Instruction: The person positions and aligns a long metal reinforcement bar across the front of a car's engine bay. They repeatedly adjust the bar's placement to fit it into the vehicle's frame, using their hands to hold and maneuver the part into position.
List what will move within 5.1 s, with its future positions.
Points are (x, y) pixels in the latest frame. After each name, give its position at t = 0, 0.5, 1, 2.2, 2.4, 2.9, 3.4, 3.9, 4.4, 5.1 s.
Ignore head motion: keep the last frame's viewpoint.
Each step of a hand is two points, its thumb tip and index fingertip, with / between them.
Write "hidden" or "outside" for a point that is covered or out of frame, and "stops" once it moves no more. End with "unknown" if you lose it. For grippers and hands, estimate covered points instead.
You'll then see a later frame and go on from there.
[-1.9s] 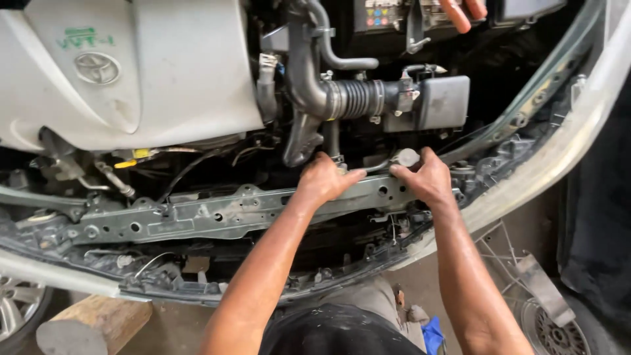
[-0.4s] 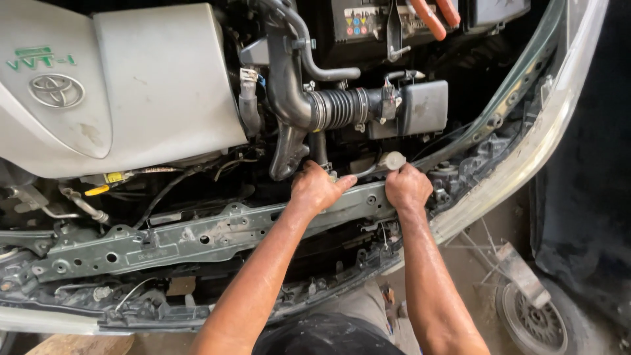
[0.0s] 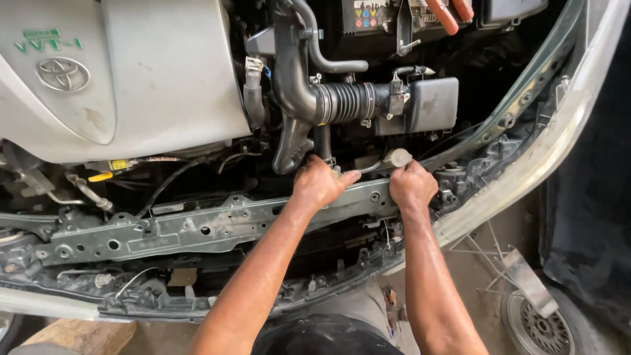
long gray-green metal reinforcement bar: (240, 221) (239, 221) (241, 215) (241, 217) (242, 208) (244, 217) (249, 214) (238, 220) stops
left hand: (357, 176)/(313, 163) (357, 178)/(313, 163) (358, 174)/(314, 161) (340, 182)/(299, 160) (257, 217)/(238, 200) (213, 242)/(203, 207) (215, 235)/(208, 208) (208, 235)/(201, 207) (207, 236)/(200, 208) (202, 227)/(200, 215)
right hand: (402, 162)/(404, 165) (404, 171)/(411, 162) (399, 167)/(404, 164) (401, 157)/(408, 153) (406, 155)/(413, 149) (409, 158)/(419, 152) (420, 155)/(424, 155) (366, 187)/(380, 180) (315, 181)/(334, 171) (320, 180)/(339, 169)

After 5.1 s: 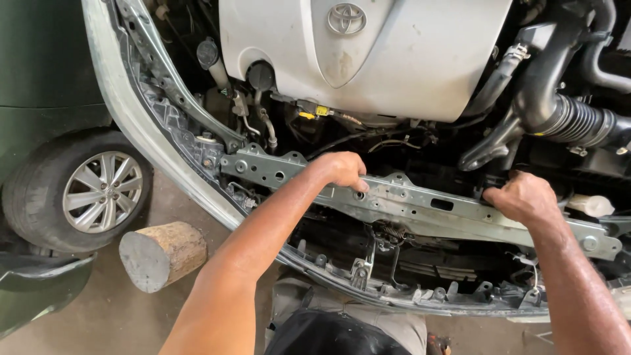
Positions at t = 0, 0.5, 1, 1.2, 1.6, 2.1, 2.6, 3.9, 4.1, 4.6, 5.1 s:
long gray-green metal reinforcement bar: (393, 200) (396, 201) (393, 200) (392, 204) (397, 196) (395, 207) (407, 209) (404, 190) (410, 188) (399, 193) (404, 205)
left hand: (364, 191)/(358, 181) (368, 191)/(362, 180) (365, 188)/(357, 180) (366, 189)/(357, 182) (371, 186)/(363, 175) (383, 231)/(394, 171) (379, 235)/(393, 178) (282, 129)/(270, 134) (297, 135)/(285, 136) (303, 153)/(294, 153) (255, 202)/(267, 199)
right hand: (489, 196)/(506, 195) (491, 194)/(509, 200) (490, 197)/(507, 195) (490, 197)/(506, 190) (492, 195)/(509, 200) (488, 200)/(492, 200) (491, 202)/(493, 199) (511, 178)/(523, 177) (511, 183)/(526, 173) (500, 179)/(521, 170) (501, 196)/(517, 186)

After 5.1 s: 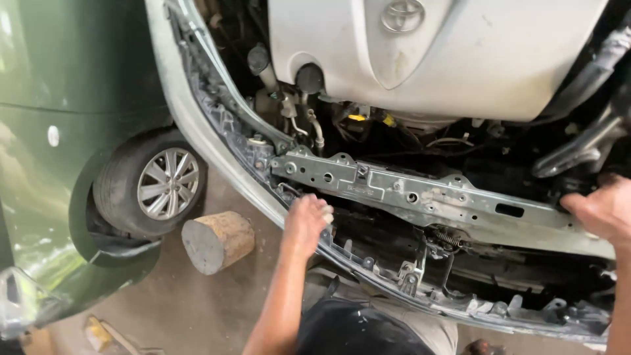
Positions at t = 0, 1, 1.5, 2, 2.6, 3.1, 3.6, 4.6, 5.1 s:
left hand: (304, 199)/(315, 196) (276, 188)/(293, 163) (285, 189)/(302, 170) (304, 193)/(319, 179) (316, 180)/(335, 167) (325, 180)/(338, 173) (325, 180)/(331, 175) (328, 182)/(336, 178) (324, 171)/(338, 163)
right hand: (564, 197)/(584, 187) (564, 212)/(585, 197) (564, 207)/(588, 187) (565, 203)/(593, 182) (560, 205)/(581, 189) (564, 206)/(584, 193) (424, 238)/(420, 176) (430, 237)/(421, 179) (452, 247)/(461, 184)

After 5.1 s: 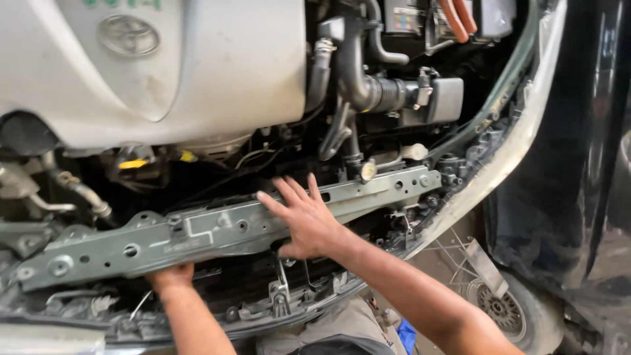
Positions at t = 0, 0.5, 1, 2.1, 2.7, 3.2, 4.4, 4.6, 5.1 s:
long gray-green metal reinforcement bar: (276, 218) (278, 204) (276, 206) (282, 207) (279, 206) (278, 207) (281, 217) (277, 219) (291, 212)
left hand: (139, 246)/(155, 228) (141, 234)/(159, 215) (144, 235)/(158, 217) (139, 234)/(159, 213) (138, 229)/(157, 210) (143, 232)/(164, 213) (152, 247)/(164, 232) (138, 253)/(156, 227) (297, 237)/(274, 218)
right hand: (289, 247)/(263, 193) (416, 202)/(409, 155) (416, 204)/(405, 157) (400, 199)/(402, 159) (395, 199)/(401, 157) (393, 199)/(395, 157) (290, 241)/(288, 194) (292, 239)/(292, 189) (304, 237)/(300, 183)

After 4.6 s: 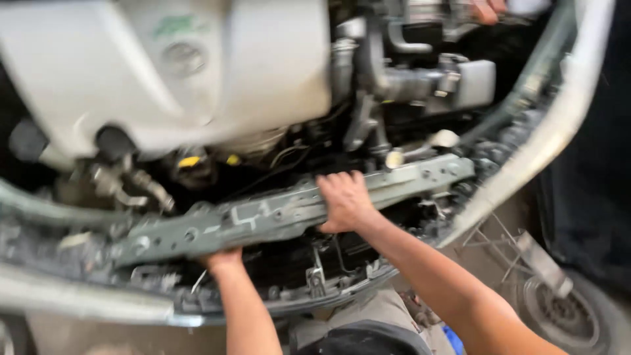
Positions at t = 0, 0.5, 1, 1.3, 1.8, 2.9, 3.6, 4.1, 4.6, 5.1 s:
long gray-green metal reinforcement bar: (308, 208) (319, 201) (353, 208) (361, 205) (335, 202) (357, 192) (356, 192) (328, 192) (328, 191) (322, 192)
left hand: (187, 234)/(202, 211) (322, 226)/(301, 207) (425, 197)/(422, 165) (432, 199)/(425, 163) (437, 204)/(429, 168) (428, 190)/(423, 164) (432, 202)/(427, 168) (425, 192)/(416, 159) (421, 192)/(416, 160) (418, 194)/(413, 161)
right hand: (320, 228)/(321, 179) (332, 226)/(329, 173) (347, 212)/(355, 177) (397, 224)/(390, 220) (387, 198)/(374, 192) (461, 181)/(459, 176) (474, 130)/(499, 120) (455, 147)/(480, 130) (434, 191)/(437, 154) (427, 175)/(430, 155)

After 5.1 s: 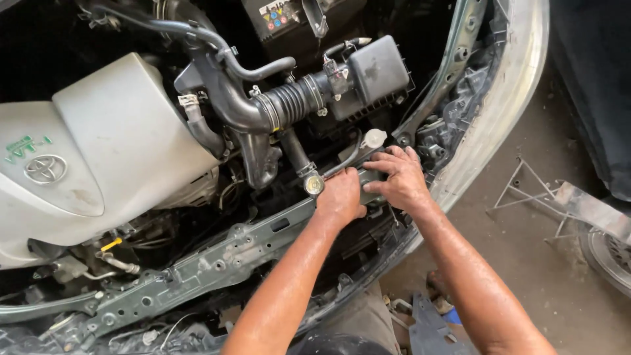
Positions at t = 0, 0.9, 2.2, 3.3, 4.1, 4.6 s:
long gray-green metal reinforcement bar: (246, 246) (252, 238) (242, 235) (245, 226) (241, 234) (253, 221)
left hand: (363, 214)/(350, 177) (360, 184)/(359, 176) (221, 277)/(198, 239) (225, 273)/(199, 235) (316, 267)/(299, 240) (310, 231)/(299, 223)
right hand: (368, 190)/(368, 165) (373, 179)/(367, 159) (347, 193)/(348, 154) (389, 158)/(393, 149) (370, 197)/(367, 151) (374, 183)/(368, 132)

